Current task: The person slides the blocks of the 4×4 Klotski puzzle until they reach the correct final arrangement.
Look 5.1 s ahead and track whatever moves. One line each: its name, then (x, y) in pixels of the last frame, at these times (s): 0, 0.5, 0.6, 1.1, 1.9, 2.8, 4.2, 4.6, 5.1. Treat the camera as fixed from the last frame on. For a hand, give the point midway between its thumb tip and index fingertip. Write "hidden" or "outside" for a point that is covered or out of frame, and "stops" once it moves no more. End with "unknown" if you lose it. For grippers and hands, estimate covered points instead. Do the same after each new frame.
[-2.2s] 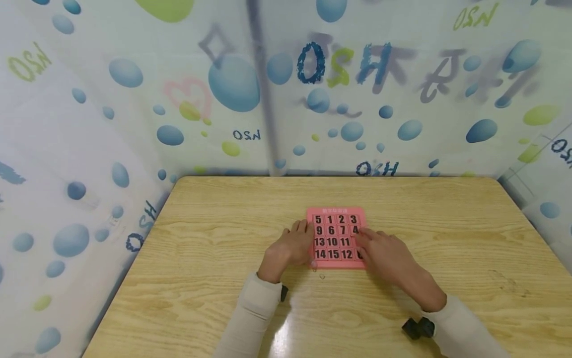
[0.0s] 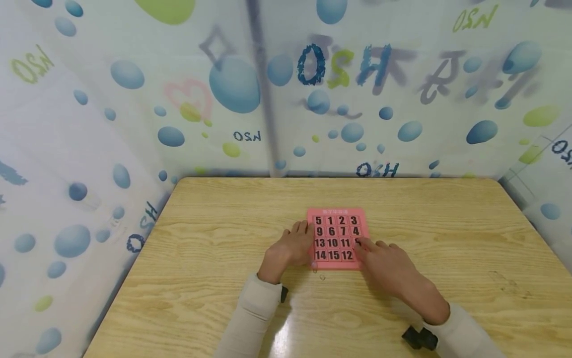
pink number 12 tile: (348, 256) (348, 255) (348, 255) (351, 255) (359, 255) hidden hidden hidden (361, 255)
pink number 15 tile: (334, 256) (334, 256) (334, 256) (334, 256) (334, 256) (334, 255) (347, 255) hidden hidden
right hand: (352, 257) (341, 268) (341, 269) (345, 269) (355, 270) (329, 269) (342, 267) (330, 266) (317, 269)

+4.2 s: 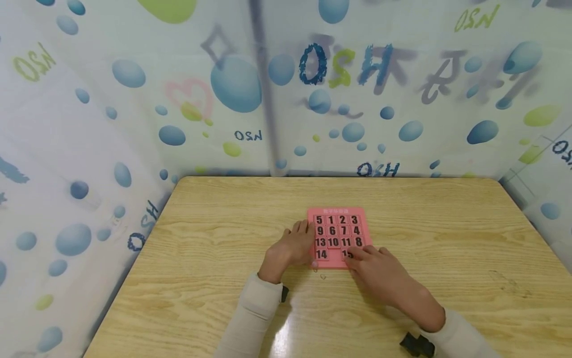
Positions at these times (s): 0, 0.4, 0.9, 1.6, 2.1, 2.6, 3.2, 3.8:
pink number 14 tile: (321, 255) (321, 255) (321, 255) (328, 254) (332, 254) (334, 255) hidden hidden
right hand: (343, 267) (330, 266) (318, 268) (327, 268) (329, 268) (329, 264) (316, 254) (316, 257)

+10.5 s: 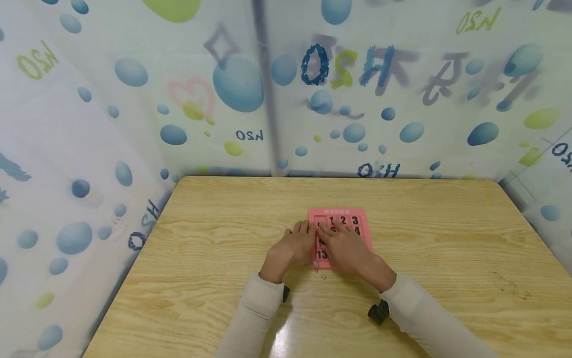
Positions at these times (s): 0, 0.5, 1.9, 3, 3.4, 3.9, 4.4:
pink number 1 tile: (332, 220) (332, 220) (326, 220) (320, 220) stops
right hand: (314, 237) (314, 240) (321, 231) (320, 228) (335, 229) stops

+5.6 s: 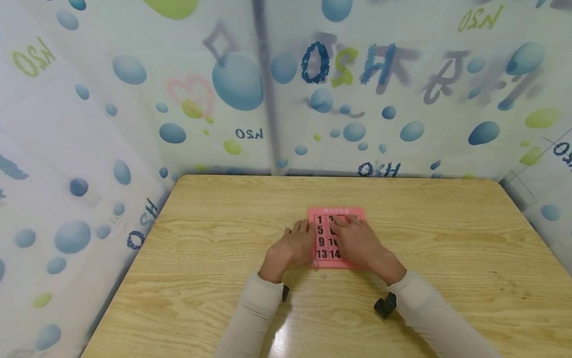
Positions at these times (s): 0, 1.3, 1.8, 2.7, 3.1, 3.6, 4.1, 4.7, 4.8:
pink number 3 tile: hidden (354, 220) (352, 220) (343, 220) stops
right hand: (328, 229) (348, 229) (345, 230) (335, 230) (340, 229) (354, 240) (354, 240) (353, 234) (353, 233)

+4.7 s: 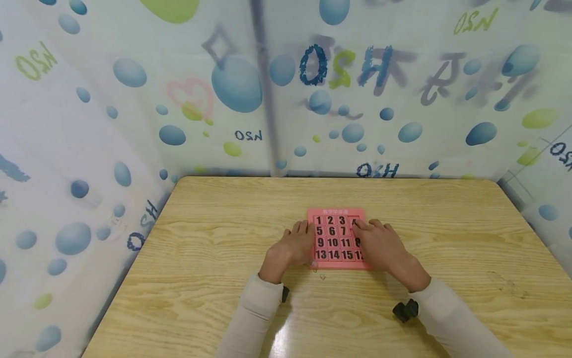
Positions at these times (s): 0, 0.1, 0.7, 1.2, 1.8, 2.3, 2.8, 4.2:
pink number 8 tile: (358, 243) (358, 243) (358, 243) (358, 243) (358, 243) (358, 242) (357, 237) (356, 231)
right hand: (352, 235) (352, 233) (351, 231) (352, 231) (355, 251) (355, 256) (353, 251) (351, 244)

